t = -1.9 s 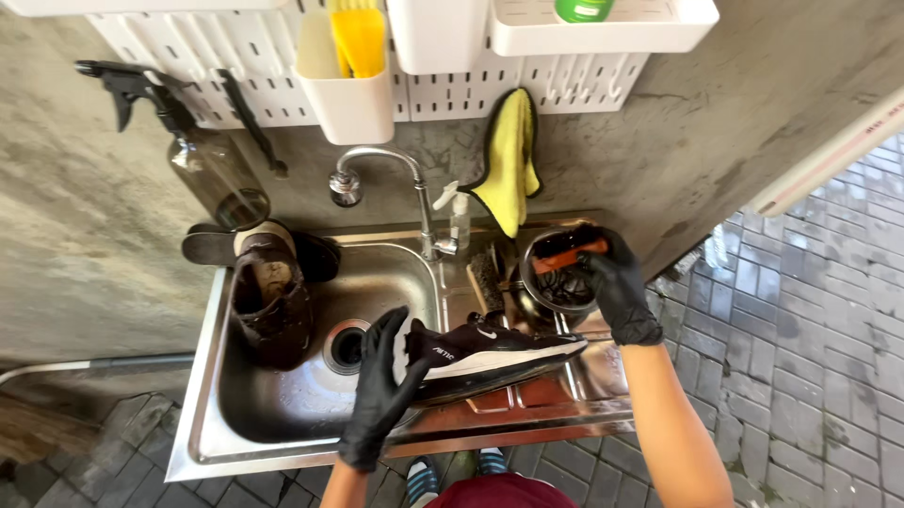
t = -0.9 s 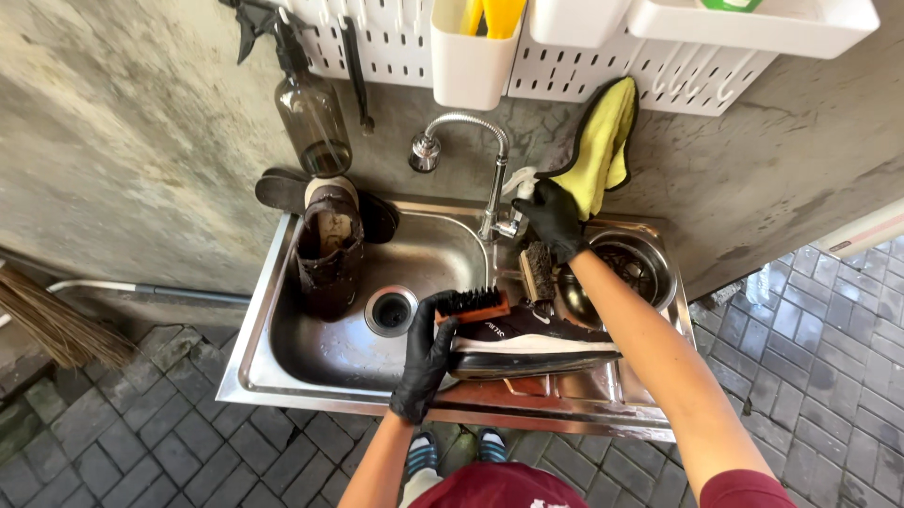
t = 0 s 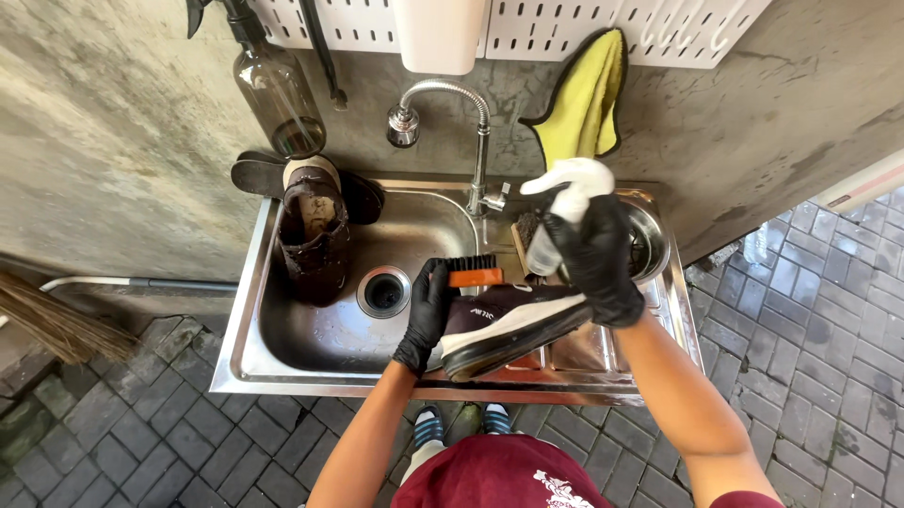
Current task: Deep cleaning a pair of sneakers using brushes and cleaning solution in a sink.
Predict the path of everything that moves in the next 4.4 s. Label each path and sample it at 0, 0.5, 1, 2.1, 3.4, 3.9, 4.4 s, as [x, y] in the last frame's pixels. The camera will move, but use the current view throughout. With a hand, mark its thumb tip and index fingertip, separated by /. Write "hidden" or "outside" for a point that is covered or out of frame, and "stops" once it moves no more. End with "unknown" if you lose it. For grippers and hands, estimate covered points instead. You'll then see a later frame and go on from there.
black sneaker with white midsole: [508, 326] [475, 293] [479, 292] [475, 288] [472, 307] [480, 310] [474, 315]
orange scrub brush with black bristles: [473, 272] [422, 253] [421, 254] [419, 250] [414, 246] [427, 247] [431, 248]
small clear spray bottle with white trigger: [561, 214] [530, 320] [515, 336] [587, 336] [541, 175] [532, 173] [529, 180]
left hand: [441, 268]/[455, 272] [408, 248]/[424, 264] [408, 252]/[423, 268] [427, 230]/[421, 269] [394, 248]/[401, 259] [397, 244]/[403, 246] [405, 246]/[396, 241]
right hand: [541, 212]/[562, 186] [495, 323]/[499, 293] [489, 326]/[489, 305] [569, 326]/[569, 312] [524, 161]/[538, 143] [512, 155]/[523, 145] [472, 236]/[483, 213]

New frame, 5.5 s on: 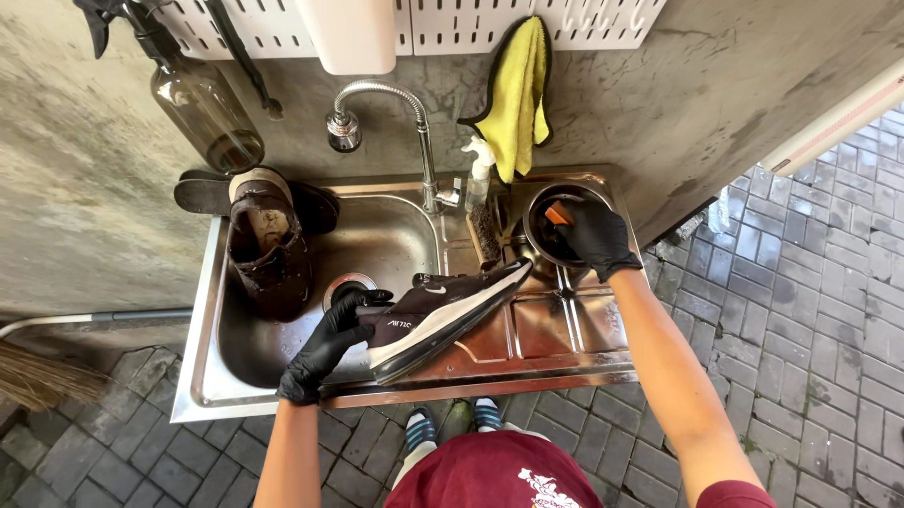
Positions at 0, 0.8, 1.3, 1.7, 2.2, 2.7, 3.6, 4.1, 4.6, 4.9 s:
black sneaker with white midsole: [441, 317] [361, 311] [364, 305] [355, 319] [348, 309] [347, 308] [338, 296] stops
orange scrub brush with black bristles: [559, 216] [585, 201] [404, 269] [368, 296] [362, 281] [356, 265] [334, 269] [344, 258] [329, 251] [321, 246]
left hand: [373, 322]/[380, 296] [289, 336]/[298, 319] [313, 309]/[325, 302] [319, 310]/[328, 306] [315, 290]/[323, 288] [316, 297]/[323, 297] [300, 271]/[315, 281] [317, 288]/[302, 284] stops
right hand: [558, 224]/[562, 202] [593, 191]/[596, 177] [391, 253]/[398, 243] [359, 309]/[363, 275] [351, 288]/[355, 268] [347, 275]/[356, 249] [328, 272]/[321, 245] [335, 265]/[332, 234] [321, 262]/[319, 233] [315, 274]/[307, 234]

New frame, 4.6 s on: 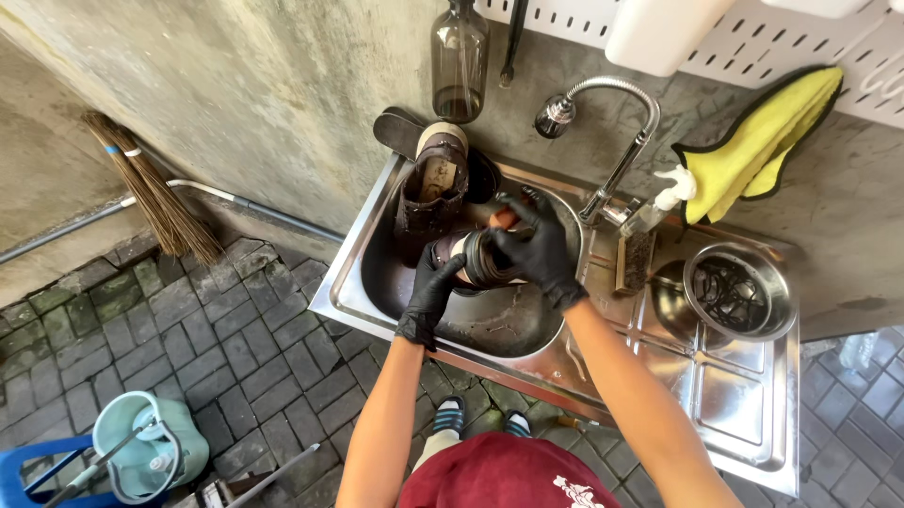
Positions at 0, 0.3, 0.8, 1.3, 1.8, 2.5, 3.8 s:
orange scrub brush with black bristles: [504, 219] [502, 212] [498, 239] [478, 247] [499, 200] [494, 218] [503, 237]
right hand: [494, 226]/[503, 200] [485, 235]/[495, 196] [482, 278]/[488, 226] [466, 285]/[466, 235] [480, 230]/[485, 186] [480, 221]/[492, 198] [492, 245]/[504, 224]

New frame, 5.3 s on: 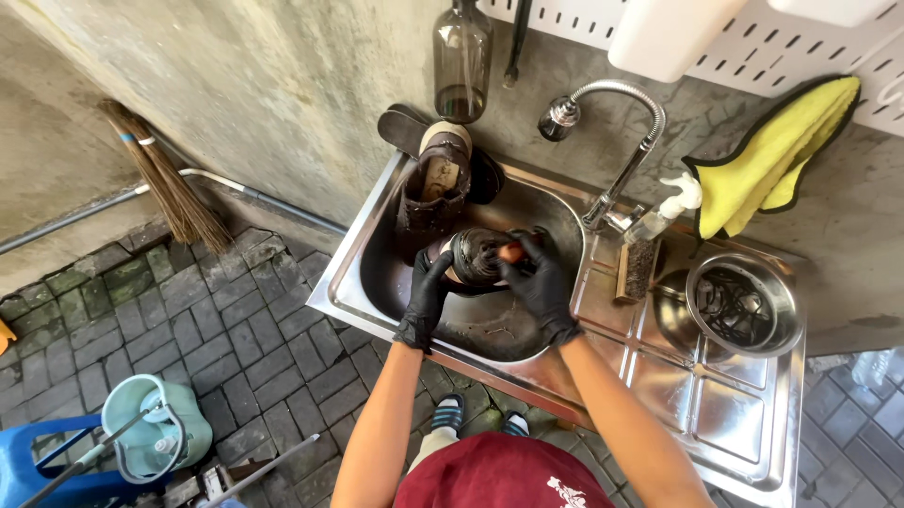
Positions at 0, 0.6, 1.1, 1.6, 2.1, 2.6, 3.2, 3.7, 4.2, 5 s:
orange scrub brush with black bristles: [510, 253] [480, 242] [481, 235] [502, 232] [502, 219] [499, 236] [501, 236] [515, 221] [535, 229] [499, 259]
left hand: [455, 243]/[446, 240] [457, 249]/[445, 244] [459, 253]/[447, 244] [457, 253]/[445, 248] [455, 249]/[442, 239] [452, 253]/[442, 235] [452, 249]/[443, 233] [449, 248]/[441, 234] [436, 243]/[435, 224] [482, 296]/[447, 234]
right hand: [498, 254]/[511, 229] [469, 287]/[465, 240] [470, 279]/[464, 225] [484, 255]/[491, 214] [491, 227]/[507, 212] [486, 244]/[494, 223] [483, 244]/[499, 221] [504, 222]/[522, 211] [530, 224]/[538, 220] [490, 272]/[498, 244]

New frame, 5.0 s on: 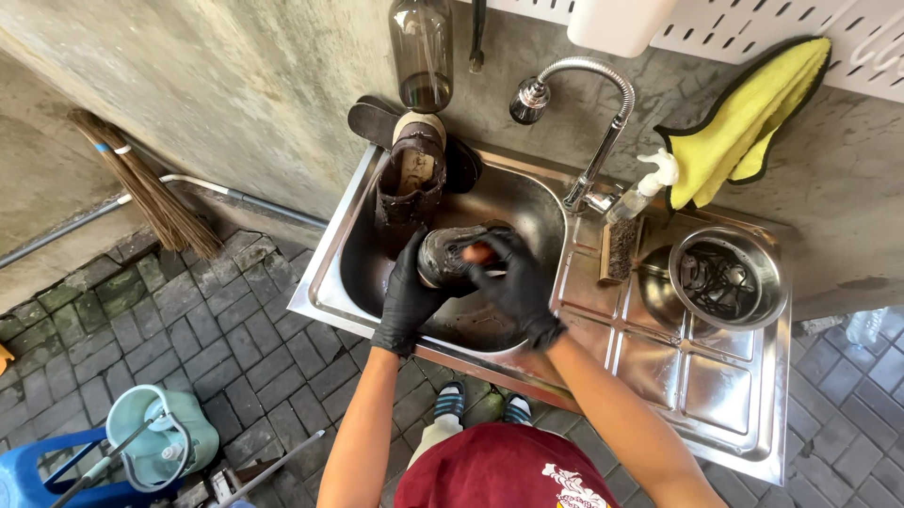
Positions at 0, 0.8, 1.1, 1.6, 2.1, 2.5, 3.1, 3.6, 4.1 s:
orange scrub brush with black bristles: [476, 253] [465, 262] [457, 260] [472, 258] [468, 271] [471, 273] [465, 275] [479, 234] [490, 231]
left hand: [463, 291]/[423, 231] [461, 272]/[415, 236] [457, 273]/[419, 237] [460, 273]/[421, 235] [461, 278]/[422, 236] [471, 286]/[460, 245] [468, 285]/[457, 245] [471, 288]/[458, 239] [473, 282]/[452, 234]
right hand: [468, 267]/[474, 238] [446, 271]/[464, 238] [436, 283]/[447, 243] [457, 266]/[475, 233] [447, 290]/[461, 248] [465, 321]/[452, 268] [466, 315]/[448, 283] [471, 266]/[469, 228] [478, 239]/[490, 213]

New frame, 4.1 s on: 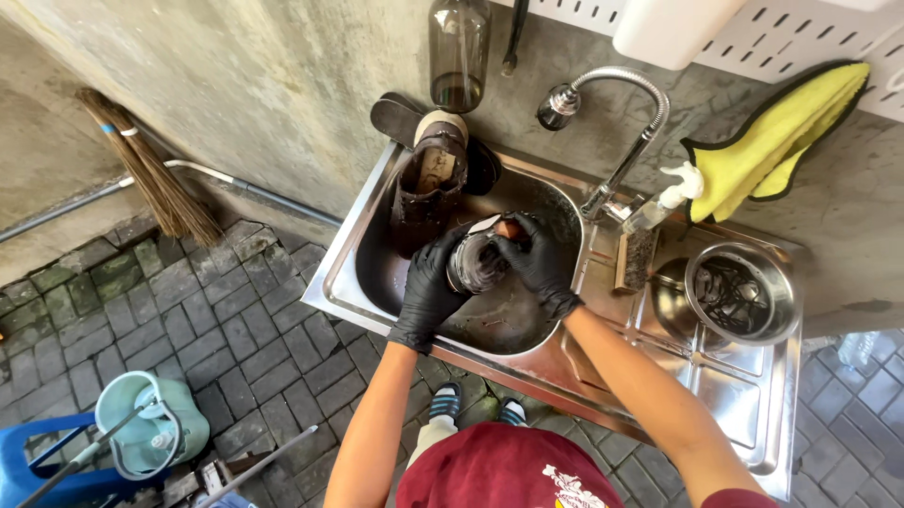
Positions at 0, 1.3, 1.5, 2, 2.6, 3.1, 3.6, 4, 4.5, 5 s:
orange scrub brush with black bristles: [507, 230] [506, 226] [474, 259] [504, 245] [489, 262] [512, 238] [479, 270] [480, 261] [491, 256] [479, 235]
left hand: [486, 280]/[469, 231] [476, 284]/[452, 235] [473, 285]/[446, 234] [476, 285]/[448, 234] [475, 287]/[446, 235] [484, 287]/[443, 231] [473, 275]/[436, 233] [479, 279]/[447, 234] [486, 296]/[468, 237] [492, 296]/[475, 240]
right hand: [494, 238]/[508, 213] [493, 230]/[505, 212] [455, 265]/[469, 236] [492, 251]/[502, 229] [473, 270]/[485, 244] [500, 243]/[515, 227] [454, 286]/[474, 252] [462, 275]/[472, 241] [487, 298]/[479, 244] [476, 280]/[461, 228]

